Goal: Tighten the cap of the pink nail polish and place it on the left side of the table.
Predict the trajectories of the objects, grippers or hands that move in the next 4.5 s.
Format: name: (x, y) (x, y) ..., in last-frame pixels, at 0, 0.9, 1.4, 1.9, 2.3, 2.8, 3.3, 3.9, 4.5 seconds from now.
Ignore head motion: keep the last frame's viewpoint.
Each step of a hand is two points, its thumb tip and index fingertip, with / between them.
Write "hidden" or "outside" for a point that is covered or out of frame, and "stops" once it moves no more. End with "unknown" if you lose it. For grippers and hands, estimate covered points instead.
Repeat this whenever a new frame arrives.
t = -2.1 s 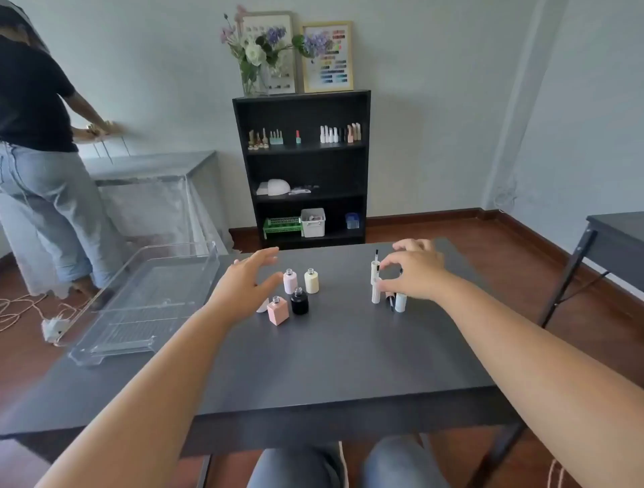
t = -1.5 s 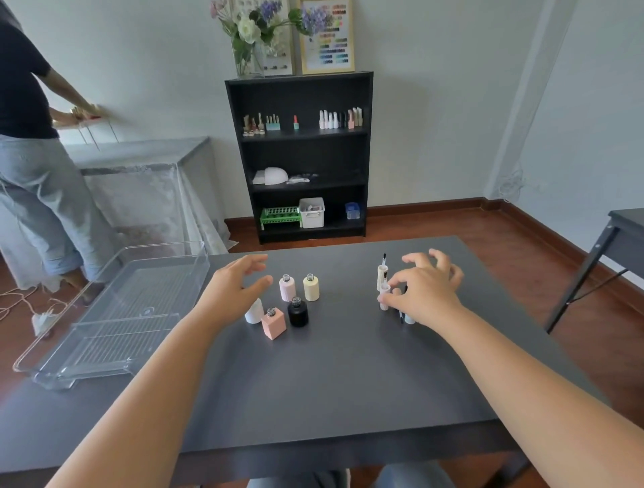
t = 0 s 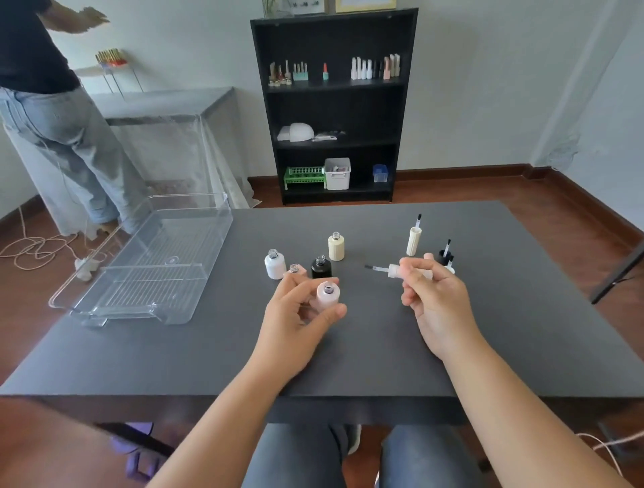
pale pink nail polish bottle: (327, 296) (327, 311) (335, 319) (338, 322) (339, 321) (337, 319) (337, 321) (338, 322) (338, 328)
pale pink brush cap: (408, 273) (387, 289) (376, 317) (375, 318) (377, 318) (370, 316) (369, 318) (373, 319) (366, 306)
left hand: (341, 307)/(341, 285) (339, 320)/(335, 291) (346, 330)/(344, 304) (347, 331)/(348, 306) (347, 329)/(348, 305) (346, 328)/(345, 305) (346, 329)/(344, 306) (347, 330)/(345, 307) (351, 338)/(346, 320)
right hand: (399, 266)/(396, 264) (389, 284)/(377, 281) (375, 325)/(364, 308) (374, 317)/(369, 307) (372, 316)/(369, 291) (386, 307)/(379, 301) (383, 309)/(374, 303) (372, 325)/(371, 311) (359, 308)/(356, 303)

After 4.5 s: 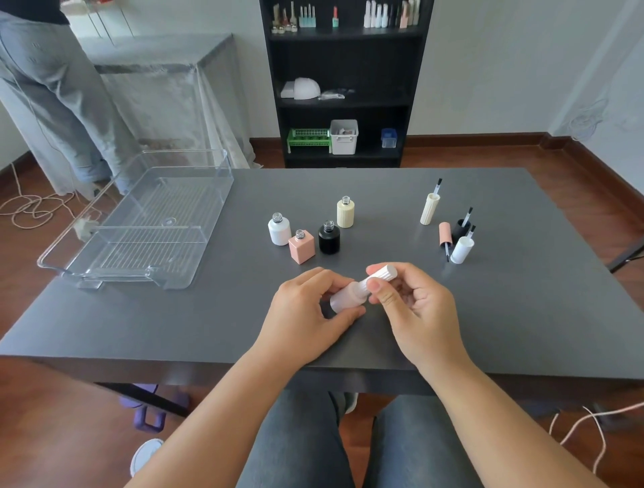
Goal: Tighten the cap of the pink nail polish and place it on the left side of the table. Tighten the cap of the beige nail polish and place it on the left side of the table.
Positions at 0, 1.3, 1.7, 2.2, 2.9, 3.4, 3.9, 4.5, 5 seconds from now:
pale pink nail polish bottle: (347, 298) (239, 257) (237, 257) stops
pale pink brush cap: (380, 277) (231, 232) (229, 231) stops
beige nail polish bottle: (345, 212) (345, 212) (345, 212) (345, 212) (348, 217) (333, 208) (354, 261) (351, 273) (350, 275)
beige brush cap: (430, 208) (430, 208) (430, 208) (427, 200) (403, 198) (402, 187) (406, 203) (415, 227) (387, 247)
left hand: (361, 309)/(356, 291) (246, 262)/(238, 249) (275, 247)/(230, 205) (327, 189)/(325, 167) (349, 218)/(343, 209) (330, 195)/(337, 192) (372, 264)/(367, 247) (373, 278)/(369, 256) (372, 281)/(368, 256)
right hand: (372, 278)/(368, 273) (392, 246)/(388, 233) (405, 230)/(433, 205) (420, 213)/(423, 198) (385, 200)/(387, 191) (402, 186)/(384, 191) (399, 208)/(394, 195) (415, 216)/(397, 226) (374, 241)/(367, 247)

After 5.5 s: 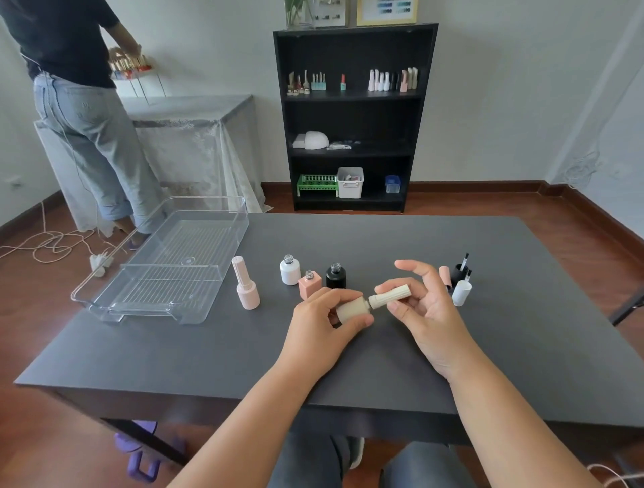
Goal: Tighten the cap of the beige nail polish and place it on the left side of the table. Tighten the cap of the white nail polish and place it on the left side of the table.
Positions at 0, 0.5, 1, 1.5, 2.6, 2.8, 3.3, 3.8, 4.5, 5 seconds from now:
beige nail polish bottle: (352, 310) (351, 311) (348, 308) (351, 311) (352, 311) (346, 310) (275, 287) (256, 283) stops
beige brush cap: (389, 296) (389, 300) (386, 300) (381, 309) (385, 296) (375, 290) (279, 262) (249, 259) stops
left hand: (370, 318)/(365, 298) (364, 304)/(369, 301) (366, 315)/(362, 294) (368, 322)/(365, 298) (369, 320)/(362, 298) (364, 317)/(354, 298) (282, 320)/(261, 306) (310, 334)/(305, 304) (285, 277)/(276, 250) (292, 285)/(294, 263)
right hand: (388, 305)/(393, 269) (388, 308)/(384, 288) (376, 312)/(388, 264) (389, 293)/(391, 294) (394, 291)/(377, 281) (381, 281)/(372, 278) (274, 259)/(277, 252) (259, 260)/(266, 242) (458, 271)/(450, 266) (461, 290)/(474, 272)

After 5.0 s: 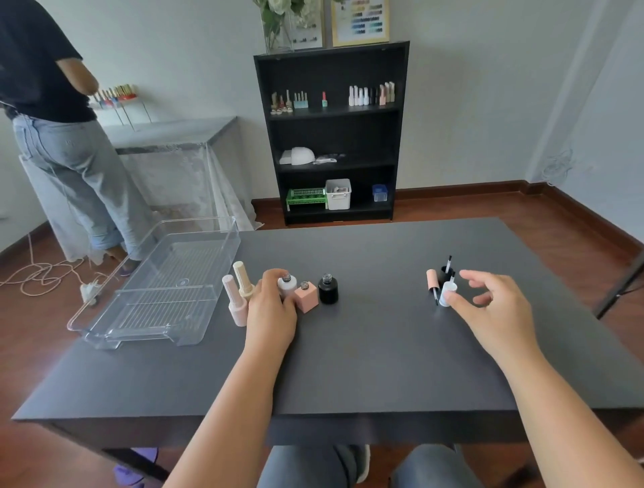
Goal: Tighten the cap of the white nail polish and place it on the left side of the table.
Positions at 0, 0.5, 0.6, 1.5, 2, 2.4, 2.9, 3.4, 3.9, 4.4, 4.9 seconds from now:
white nail polish bottle: (287, 286) (308, 290) (339, 303) (354, 326) (364, 334) (366, 335) (365, 337) (364, 337) (364, 336) (365, 340) (331, 321)
white brush cap: (448, 294) (452, 290) (463, 288) (411, 317) (394, 328) (396, 328) (392, 333) (393, 330) (393, 328) (392, 332) (345, 301)
left hand: (286, 299)/(286, 277) (318, 298)/(315, 276) (348, 315)/(349, 291) (361, 338)/(360, 313) (369, 344)/(372, 318) (374, 345)/(376, 318) (371, 346)/(374, 321) (374, 347)/(373, 321) (373, 348)/(373, 322) (372, 350)/(372, 324) (342, 332)/(337, 304)
right hand: (447, 292)/(458, 274) (443, 294)/(453, 294) (453, 292)/(464, 291) (403, 325)/(400, 312) (399, 335)/(387, 330) (409, 308)/(401, 316) (398, 324)/(391, 325) (395, 333)/(388, 327) (392, 336)/(388, 323) (391, 325)/(399, 336) (407, 307)/(405, 310)

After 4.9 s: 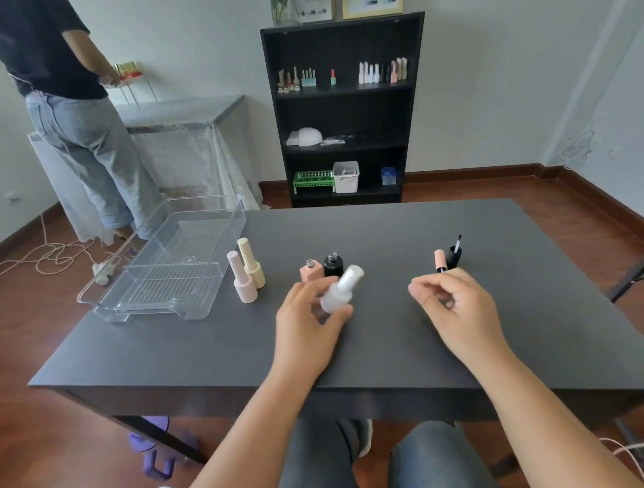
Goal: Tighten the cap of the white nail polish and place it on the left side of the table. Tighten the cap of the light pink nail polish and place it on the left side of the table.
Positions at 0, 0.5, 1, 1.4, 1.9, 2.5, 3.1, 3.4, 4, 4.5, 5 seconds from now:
white nail polish bottle: (336, 297) (283, 291) stops
white brush cap: (350, 278) (278, 271) hidden hidden hidden (282, 267) stops
square peach-pink nail polish bottle: (312, 272) (312, 272) (312, 272) (312, 272) (316, 274) (360, 300) (360, 300) (360, 302) stops
peach-pink brush cap: (440, 260) (440, 260) (428, 265) (424, 277) (414, 279) (424, 276) (408, 285) (400, 293) (394, 298) (391, 304) (388, 301)
left hand: (347, 309)/(342, 280) (290, 295)/(283, 280) (305, 297)/(282, 251) (315, 293)/(319, 265) (316, 280)/(303, 280) (365, 308)/(363, 298) (366, 308)/(367, 294) (366, 307)/(366, 294) (366, 307)/(367, 288) (370, 311)/(373, 293) (370, 312)/(370, 296)
right hand: (413, 285)/(412, 288) (432, 273)/(438, 263) (446, 277)/(435, 269) (435, 288)/(430, 276) (410, 284)/(412, 282) (413, 283)/(418, 278) (403, 293)/(402, 282) (395, 304)/(394, 289) (393, 308)/(386, 292) (399, 291)/(388, 286) (396, 299)/(391, 294)

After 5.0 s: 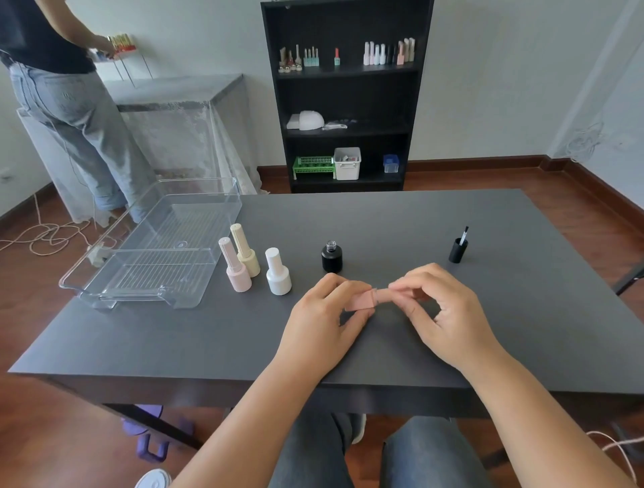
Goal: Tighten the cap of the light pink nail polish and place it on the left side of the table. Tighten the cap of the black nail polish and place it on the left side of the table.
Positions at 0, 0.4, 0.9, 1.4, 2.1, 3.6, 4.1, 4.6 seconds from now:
square peach-pink nail polish bottle: (360, 300) (363, 300) (364, 302) (365, 304) (324, 296) (284, 272) stops
peach-pink brush cap: (388, 295) (396, 292) (396, 289) (391, 298) (329, 273) (279, 248) stops
black nail polish bottle: (332, 258) (332, 258) (332, 258) (332, 258) (332, 258) (342, 257) (352, 265) (355, 266)
black brush cap: (458, 251) (458, 251) (458, 251) (458, 251) (458, 251) (441, 254) (405, 265) (407, 266)
left hand: (369, 306)/(370, 289) (370, 306)/(373, 288) (373, 308)/(375, 289) (372, 311)/(375, 291) (331, 292)/(315, 294) (352, 263)/(334, 225) (364, 277)/(361, 253) (364, 278)/(364, 253)
right hand: (397, 293)/(392, 287) (400, 299)/(395, 278) (402, 296)/(403, 269) (398, 281)/(413, 302) (445, 265)/(452, 268) (427, 258)/(440, 255) (398, 275)/(400, 258) (402, 276)/(401, 259)

